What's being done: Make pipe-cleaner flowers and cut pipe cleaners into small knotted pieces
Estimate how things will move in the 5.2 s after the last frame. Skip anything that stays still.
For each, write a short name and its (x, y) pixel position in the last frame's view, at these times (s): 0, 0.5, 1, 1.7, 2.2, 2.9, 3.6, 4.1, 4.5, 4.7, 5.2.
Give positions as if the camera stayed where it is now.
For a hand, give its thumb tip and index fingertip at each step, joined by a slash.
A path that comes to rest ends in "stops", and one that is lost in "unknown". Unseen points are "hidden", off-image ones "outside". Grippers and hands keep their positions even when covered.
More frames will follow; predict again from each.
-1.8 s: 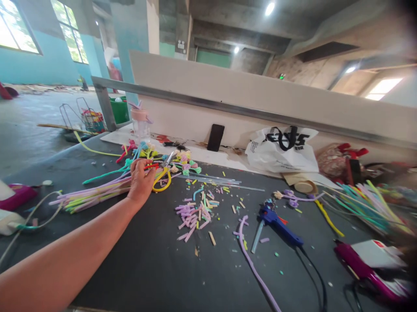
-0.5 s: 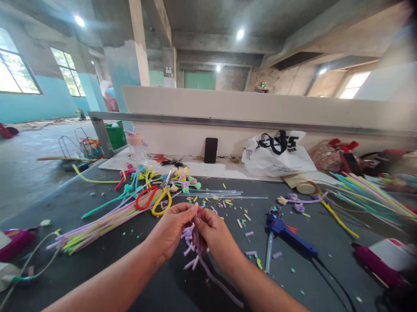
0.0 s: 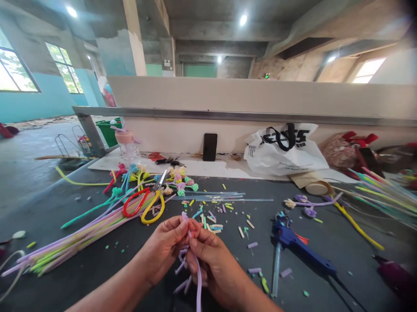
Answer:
long purple pipe cleaner: (198, 269) (171, 257) (167, 285) (165, 270) (160, 260) (155, 263) stops
blue hot glue gun: (291, 240) (291, 240) (293, 245) (233, 223) (225, 231) (222, 234) (219, 235) (221, 233) (219, 234) stops
left hand: (190, 223)/(195, 229) (178, 217)/(177, 220) (192, 239)/(187, 242) (187, 222)/(186, 226) (181, 212)/(178, 218) (179, 212)/(178, 220) (178, 213)/(178, 222) stops
right hand: (193, 236)/(189, 240) (167, 288)/(172, 299) (314, 265)/(301, 239) (216, 225)/(213, 224) (203, 235)/(204, 239) (199, 236)/(207, 249) (196, 236)/(205, 252) (198, 235)/(207, 251) (197, 237)/(206, 249) (197, 238)/(202, 244) (199, 239)/(205, 250)

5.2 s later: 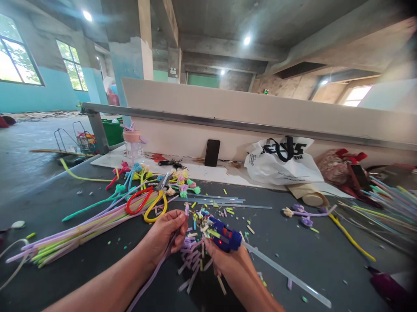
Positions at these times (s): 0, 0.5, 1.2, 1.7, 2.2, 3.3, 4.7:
long purple pipe cleaner: (162, 260) (163, 260) (162, 268) (165, 267) (174, 281) (198, 271) (199, 276)
blue hot glue gun: (223, 234) (230, 232) (280, 229) (290, 241) stops
short purple pipe-cleaner piece: hidden hidden hidden hidden (232, 219) (227, 227) (223, 231)
left hand: (187, 214)/(182, 223) (187, 215)/(182, 225) (190, 221)/(184, 230) (191, 224)/(186, 235) (211, 226)/(206, 235) (220, 228)/(215, 236) (227, 234)/(220, 234)
right hand: (203, 239)/(207, 251) (209, 235)/(210, 246) (285, 244)/(276, 228) (280, 247)/(267, 236) (235, 223)/(230, 217) (230, 224)/(232, 225) (228, 228)/(228, 230)

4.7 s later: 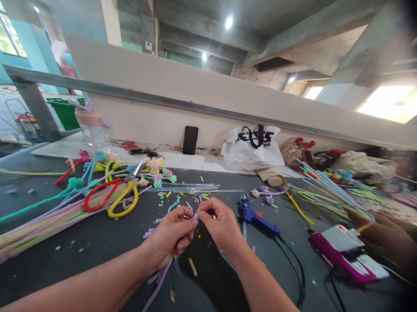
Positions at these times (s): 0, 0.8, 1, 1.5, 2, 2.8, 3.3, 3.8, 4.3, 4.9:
long purple pipe cleaner: (169, 263) (169, 262) (169, 262) (169, 267) (165, 269) (169, 262) (174, 263) (186, 253) (197, 247) (199, 249)
blue hot glue gun: (253, 217) (253, 217) (253, 217) (253, 217) (253, 217) (248, 213) (260, 198) (228, 222) (223, 225) (220, 227)
left hand: (199, 218)/(193, 219) (197, 218)/(193, 219) (197, 219)/(194, 220) (196, 217)/(193, 223) (194, 216)/(191, 226) (196, 219)/(192, 228) (196, 220)/(194, 224) (188, 208)/(184, 213) (184, 200)/(177, 204) (184, 203)/(177, 206)
right hand: (201, 212)/(201, 214) (202, 209)/(198, 210) (200, 213)/(197, 213) (218, 197)/(213, 191) (246, 214)/(239, 201) (262, 228)/(255, 210) (249, 203)/(250, 198) (211, 220)/(214, 223) (207, 226)/(210, 231) (207, 223)/(211, 233)

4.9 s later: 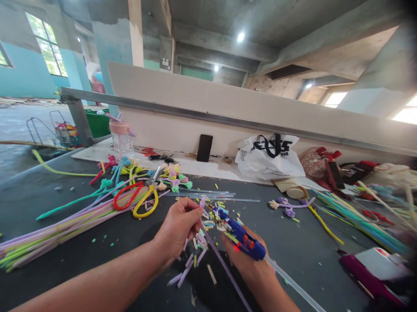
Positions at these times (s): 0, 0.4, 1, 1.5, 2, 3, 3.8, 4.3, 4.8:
long purple pipe cleaner: (220, 257) (217, 257) (217, 257) (216, 258) (218, 263) (189, 272) (198, 266) (186, 274) (186, 277)
blue hot glue gun: (241, 237) (238, 236) (238, 235) (236, 235) (244, 226) (270, 242) stops
short purple pipe-cleaner piece: hidden hidden hidden hidden hidden hidden (211, 232) (220, 226) (216, 232)
left hand: (204, 210)/(196, 212) (204, 209)/(197, 212) (204, 210)/(197, 212) (203, 209)/(197, 213) (204, 209)/(198, 213) (198, 211)/(194, 214) (211, 221)/(204, 223) (213, 232)/(208, 234) (216, 233)/(210, 237)
right hand: (225, 232)/(230, 243) (222, 231)/(229, 245) (222, 231)/(228, 245) (221, 232)/(229, 246) (231, 228)/(237, 226) (203, 239)/(204, 236) (214, 233)/(214, 231) (228, 223)/(228, 227) (221, 227)/(222, 233)

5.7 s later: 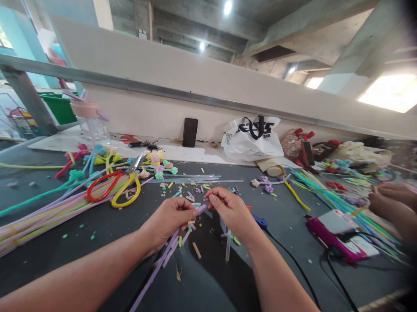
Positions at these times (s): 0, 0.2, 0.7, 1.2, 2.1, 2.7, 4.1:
long purple pipe cleaner: (162, 257) (161, 257) (160, 258) (158, 259) (170, 243) (196, 237) (181, 242)
blue hot glue gun: (255, 220) (255, 220) (255, 220) (255, 220) (255, 220) (255, 220) (241, 206)
left hand: (201, 211)/(194, 216) (200, 211)/(194, 215) (201, 211)/(194, 217) (199, 211)/(193, 217) (196, 203)/(192, 211) (191, 197)/(188, 200) (198, 208)/(191, 213)
right hand: (210, 197)/(206, 199) (206, 201)/(204, 205) (203, 206)/(201, 207) (202, 208)/(200, 208) (208, 196)/(202, 192) (196, 204)/(197, 211) (248, 202)/(244, 196)

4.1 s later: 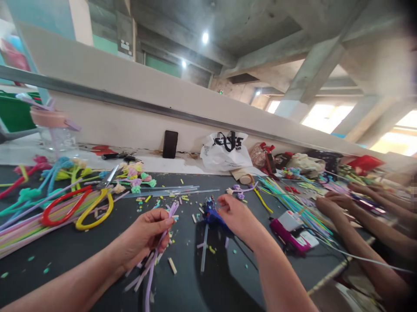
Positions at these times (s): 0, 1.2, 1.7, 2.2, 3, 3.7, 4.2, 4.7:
long purple pipe cleaner: (154, 257) (146, 259) (144, 262) (143, 264) (144, 263) (145, 264) (149, 257) (149, 257)
blue hot glue gun: (214, 214) (198, 219) (195, 221) (196, 220) (200, 218) (214, 214) (217, 217) (217, 217)
right hand: (220, 210)/(216, 204) (195, 226)/(198, 229) (191, 226)/(197, 231) (193, 225)/(198, 230) (192, 221)/(197, 223) (228, 225)/(220, 211) (210, 239)/(202, 238) (187, 202)/(188, 201)

